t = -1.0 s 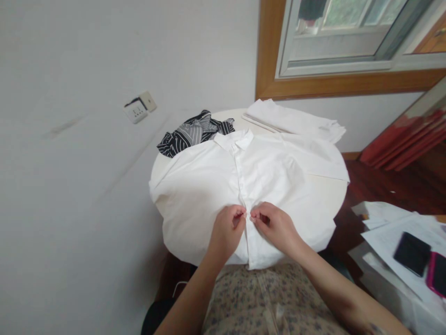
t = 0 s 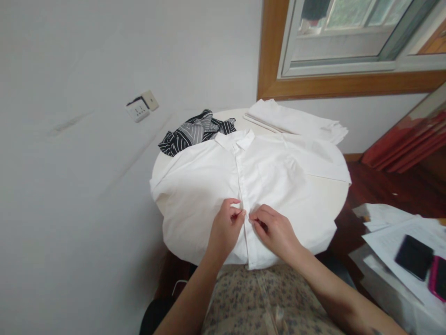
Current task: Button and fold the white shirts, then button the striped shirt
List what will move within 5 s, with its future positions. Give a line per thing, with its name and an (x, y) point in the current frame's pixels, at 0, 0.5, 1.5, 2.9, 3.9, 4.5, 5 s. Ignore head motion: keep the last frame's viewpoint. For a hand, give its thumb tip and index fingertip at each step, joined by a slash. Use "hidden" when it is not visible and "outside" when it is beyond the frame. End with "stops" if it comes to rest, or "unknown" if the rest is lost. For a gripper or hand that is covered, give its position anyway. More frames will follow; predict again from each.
white collared button-up shirt: (244, 195) (244, 195) (243, 195) (246, 170) (241, 169) (243, 169) (246, 170)
left hand: (243, 212)/(241, 204) (244, 213)/(243, 205) (244, 216)/(246, 207) (183, 85)/(179, 87) (232, 164)/(230, 168) (245, 173)/(247, 174) (250, 182)/(249, 181)
right hand: (255, 221)/(250, 223) (255, 218)/(252, 219) (252, 212)/(255, 223) (277, 78)/(277, 79) (244, 168)/(246, 165) (251, 181)/(253, 181) (254, 179)/(257, 178)

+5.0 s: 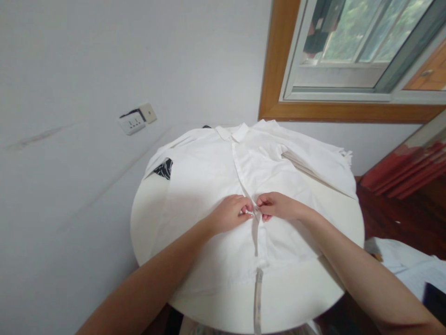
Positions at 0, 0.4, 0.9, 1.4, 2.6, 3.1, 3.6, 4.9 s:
right hand: (257, 213)/(260, 212) (256, 218)/(257, 215) (256, 216)/(257, 214) (253, 219)/(252, 219) (249, 214)/(251, 216) (246, 218)/(252, 217) (248, 207)/(250, 214) (257, 198)/(252, 193)

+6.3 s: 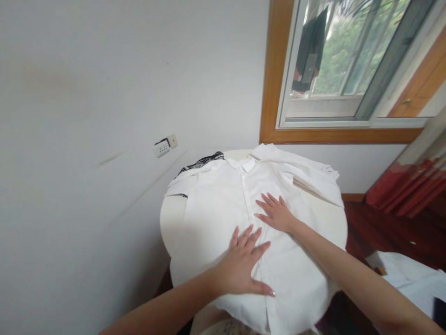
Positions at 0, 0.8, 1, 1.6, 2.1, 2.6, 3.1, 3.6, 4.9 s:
white collared button-up shirt: (252, 228) (253, 235) (254, 234) (255, 234) (256, 234) (256, 239) stops
left hand: (272, 294)/(270, 242) (243, 209)/(245, 199) (231, 213)/(231, 201) (243, 238)/(246, 224) (229, 268)/(232, 243) (242, 204)/(243, 195) (242, 209)/(242, 199) (243, 196)/(240, 186) (170, 207)/(168, 209)
right hand: (257, 216)/(256, 202) (256, 208)/(253, 199) (270, 209)/(269, 198) (270, 238)/(266, 220) (302, 263)/(300, 237) (255, 202)/(252, 192) (251, 210)/(253, 199) (246, 196)/(249, 186) (247, 190)/(252, 183)

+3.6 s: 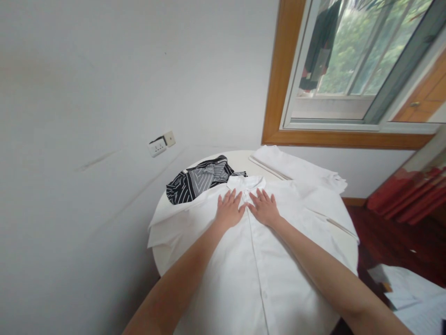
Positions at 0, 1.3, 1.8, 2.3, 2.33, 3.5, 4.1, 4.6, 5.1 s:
white collared button-up shirt: (254, 253) (254, 255) (256, 258) (257, 258) (256, 259) (256, 254) (258, 259) (258, 264) (256, 266)
left hand: (245, 205)/(242, 193) (164, 216)/(162, 217) (211, 203)/(211, 204) (235, 200)/(229, 202) (232, 198)/(228, 197) (217, 196)/(220, 188) (217, 195)/(220, 187) (216, 194)/(218, 183) (229, 243)/(230, 226)
right hand: (248, 204)/(251, 193) (249, 198)/(255, 189) (249, 198)/(254, 189) (250, 198)/(254, 190) (250, 198)/(254, 190) (276, 220)/(270, 220) (246, 272)/(235, 275) (315, 278)/(317, 288) (298, 233)/(294, 231)

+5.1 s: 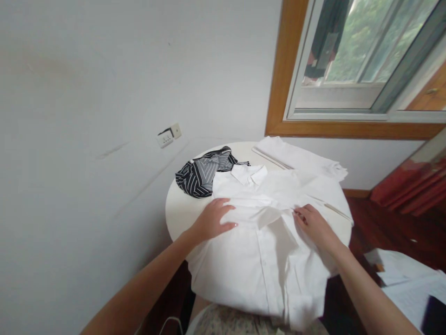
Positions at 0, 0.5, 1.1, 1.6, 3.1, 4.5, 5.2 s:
white collared button-up shirt: (256, 240) (258, 241) (256, 239) (254, 239) (252, 232) (250, 226) (253, 224)
left hand: (233, 221)/(234, 208) (216, 224)/(225, 217) (187, 222)/(192, 219) (208, 185)/(213, 182) (208, 167)/(206, 170) (208, 169)/(206, 161) (220, 184)/(220, 178)
right hand: (295, 214)/(292, 213) (278, 213)/(278, 213) (267, 215)/(272, 217) (263, 218)/(269, 218) (258, 202)/(269, 208) (247, 191)/(251, 193) (282, 224)/(291, 230)

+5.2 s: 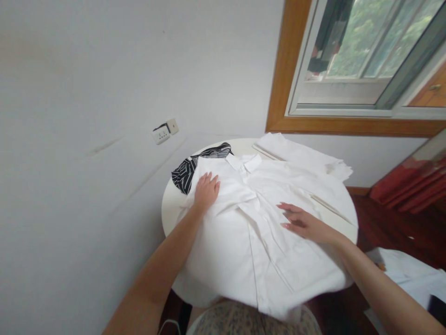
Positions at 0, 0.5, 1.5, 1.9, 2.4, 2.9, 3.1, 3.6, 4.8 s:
left hand: (219, 183)/(218, 177) (216, 181)/(218, 174) (250, 209)/(254, 197) (249, 204)/(251, 192) (260, 216)/(264, 201) (236, 200)/(239, 189) (226, 194)/(231, 184) (212, 181)/(209, 168) (253, 211)/(257, 198)
right hand: (285, 227)/(294, 233) (305, 211)/(306, 215) (268, 228)/(262, 210) (278, 240)/(272, 217) stops

